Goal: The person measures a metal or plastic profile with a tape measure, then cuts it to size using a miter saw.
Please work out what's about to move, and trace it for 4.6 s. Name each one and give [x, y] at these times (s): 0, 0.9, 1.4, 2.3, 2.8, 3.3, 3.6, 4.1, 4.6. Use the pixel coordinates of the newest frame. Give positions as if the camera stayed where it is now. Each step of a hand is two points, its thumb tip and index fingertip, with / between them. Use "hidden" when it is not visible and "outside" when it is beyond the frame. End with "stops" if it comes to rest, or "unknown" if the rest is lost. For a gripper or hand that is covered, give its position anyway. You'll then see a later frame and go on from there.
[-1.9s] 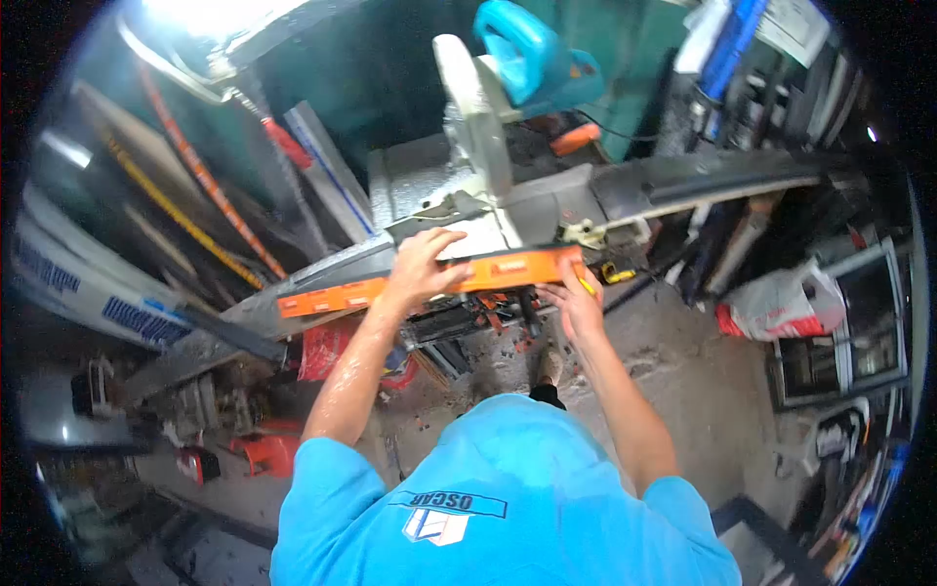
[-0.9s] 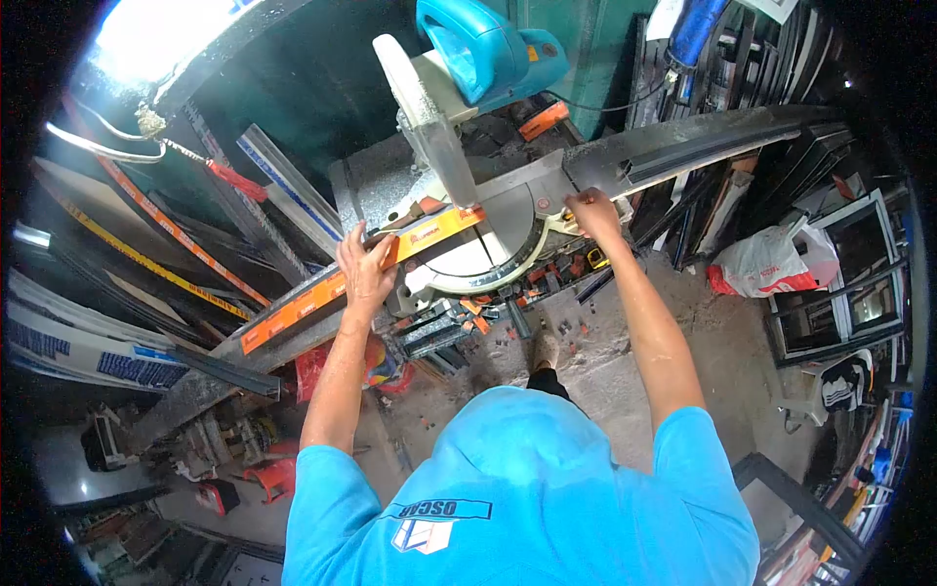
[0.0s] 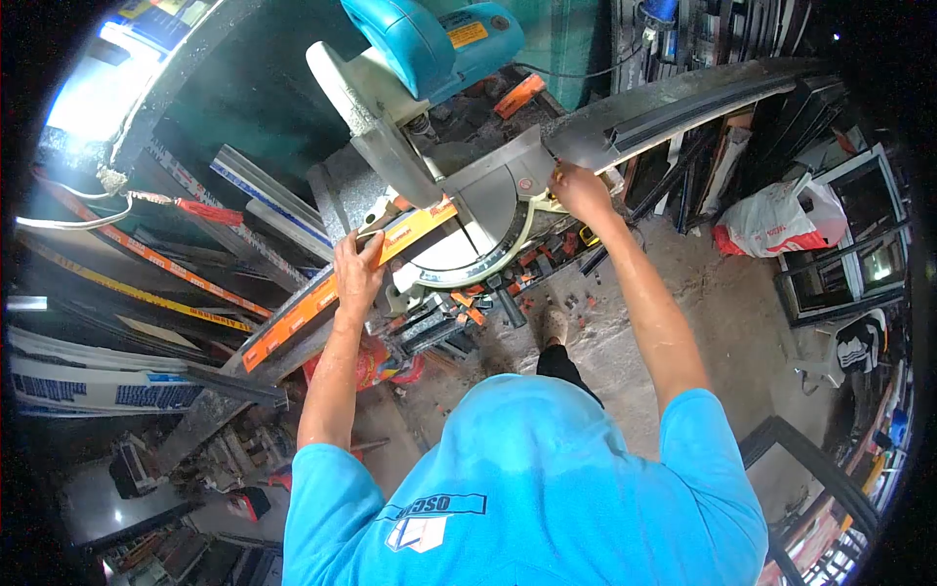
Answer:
dark metal profile with orange film: [348, 274] [353, 270] [357, 266] [356, 270] [349, 277] [337, 285] stops
miter saw head with teal handle: [398, 76] [398, 76] [398, 76] [398, 76] [398, 76] [389, 85] [397, 83] [436, 131] [452, 156]
right hand: [551, 176]/[559, 173] [440, 272]/[442, 238] [436, 268]/[445, 236] [436, 269]/[445, 236] [468, 220]/[466, 214] outside outside/[364, 6] [401, 31]/[432, 73] [459, 89]/[472, 130]

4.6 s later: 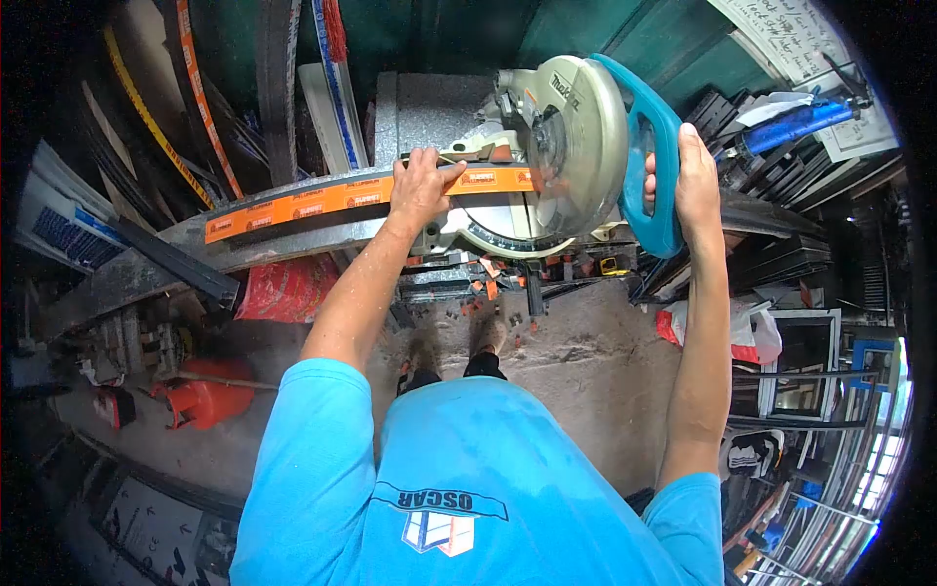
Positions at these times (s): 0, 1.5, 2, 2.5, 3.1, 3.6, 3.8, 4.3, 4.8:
dark metal profile with orange film: [370, 192] [370, 192] [370, 192] [368, 191] [371, 193] [391, 85] [156, 119] [351, 194] [363, 191]
miter saw head with teal handle: [609, 149] [608, 155] [607, 156] [606, 157] [618, 131] [624, 115] stops
left hand: [443, 193]/[464, 168] [440, 192]/[465, 166] [442, 196]/[466, 167] [442, 194]/[466, 167] [441, 195]/[464, 172] [345, 150]/[351, 81] unknown
right hand: [689, 126]/[660, 149] [688, 139]/[657, 158] [687, 143]/[656, 161] [687, 146]/[654, 163] [698, 75]/[667, 111] [685, 36]/[671, 75] [682, 31]/[667, 69] [684, 29]/[665, 61] [688, 29]/[665, 60]

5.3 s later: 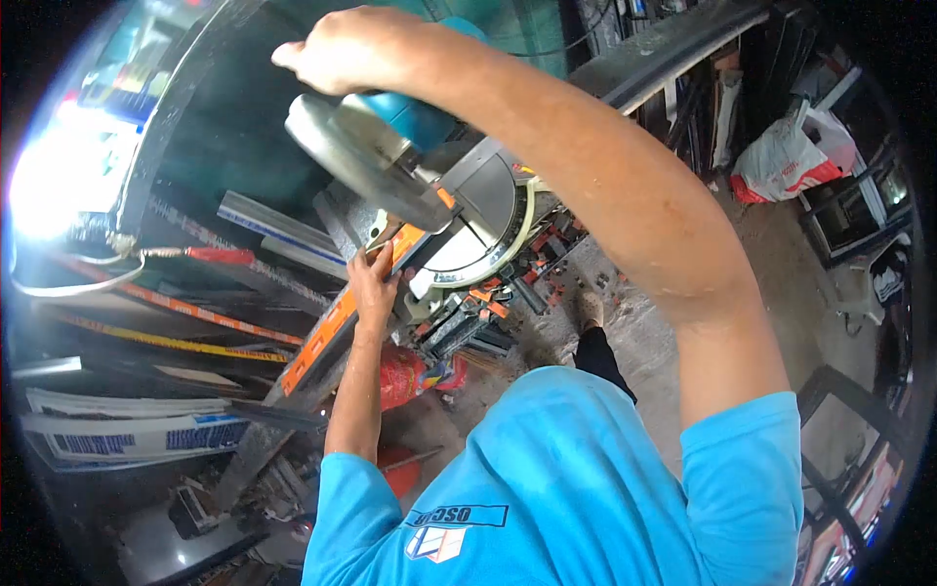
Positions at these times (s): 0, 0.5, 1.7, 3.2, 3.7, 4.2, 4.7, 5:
dark metal profile with orange film: [360, 284] [355, 294] [362, 287] [362, 285] [354, 295] [347, 307] stops
miter saw head with teal handle: [379, 132] [375, 140] [381, 143] [374, 136] [397, 160] [405, 177] stops
right hand: [286, 61]/[300, 55] [302, 75]/[287, 67] [314, 79]/[310, 79] [316, 78]/[311, 77] [353, 88]/[383, 108] [405, 104]/[423, 129] [406, 105]/[428, 136] [407, 105]/[426, 137]

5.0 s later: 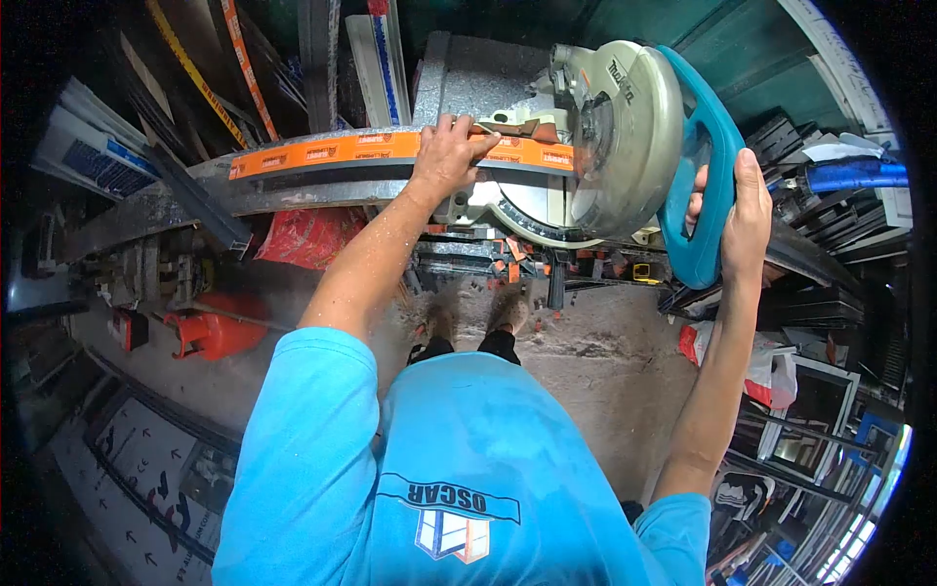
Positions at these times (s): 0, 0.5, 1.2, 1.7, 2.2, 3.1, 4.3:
dark metal profile with orange film: [401, 148] [401, 147] [399, 148] [399, 148] [398, 149] [432, 209] [513, 282]
miter saw head with teal handle: [663, 152] [661, 156] [662, 157] [662, 157] [667, 154] [683, 62] [708, 73]
left hand: [473, 168]/[501, 136] [474, 171]/[500, 137] [472, 168]/[500, 137] [470, 165]/[500, 137] [473, 164]/[500, 136] [445, 223]/[485, 168] [528, 260]/[515, 256]
right hand: [747, 151]/[713, 163] [749, 154]/[711, 172] [744, 160]/[709, 167] [744, 162]/[708, 174] [751, 145]/[713, 155] [730, 5]/outside [687, 81]/[710, 86]

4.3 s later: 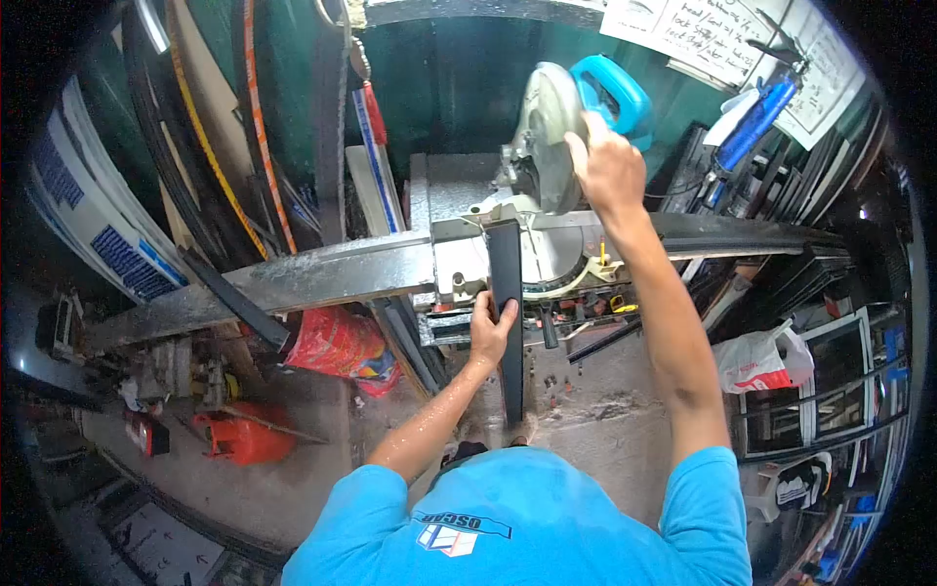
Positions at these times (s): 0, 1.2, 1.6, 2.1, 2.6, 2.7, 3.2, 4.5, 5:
dark metal profile with orange film: [508, 321] [562, 332] [564, 331] [563, 335] [564, 338] stops
miter saw head with teal handle: [578, 125] [585, 115] [588, 119] [586, 122] [585, 124] [588, 125] [590, 136] [593, 158] [591, 160]
left hand: [514, 300]/[506, 302] [562, 292]/[560, 307] [563, 292]/[559, 310] [561, 291]/[556, 313] [565, 301]/[561, 316] stops
right hand: [567, 136]/[585, 132] [577, 108]/[597, 33] [582, 110]/[598, 46] [578, 107]/[607, 49] [577, 102]/[604, 57] [579, 107]/[595, 76] [582, 115]/[605, 69] [583, 145]/[612, 103] [578, 155]/[604, 102]

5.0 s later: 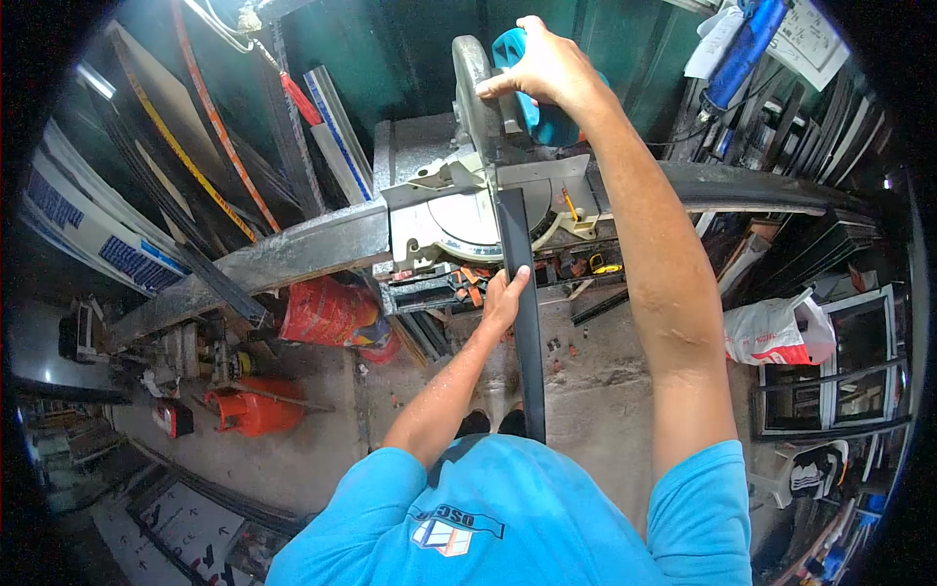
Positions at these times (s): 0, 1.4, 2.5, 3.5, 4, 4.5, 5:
dark metal profile with orange film: [526, 311] [527, 311] [378, 271] [379, 241] [351, 227] [234, 282] [444, 304]
miter saw head with teal handle: [509, 101] [516, 111] [484, 58] [490, 54] [506, 66] stops
left hand: [525, 265]/[521, 286] [525, 265]/[521, 285] [271, 241]/[303, 228] [391, 257]/[378, 236] [316, 240]/[311, 212] [209, 256]/[204, 249] [425, 284]/[436, 281]
right hand: [484, 98]/[522, 34] [487, 110]/[530, 37] [446, 43]/[479, 10] [464, 31]/[499, 11] [475, 46]/[507, 25] [480, 57]/[515, 32] [476, 58]/[519, 5]

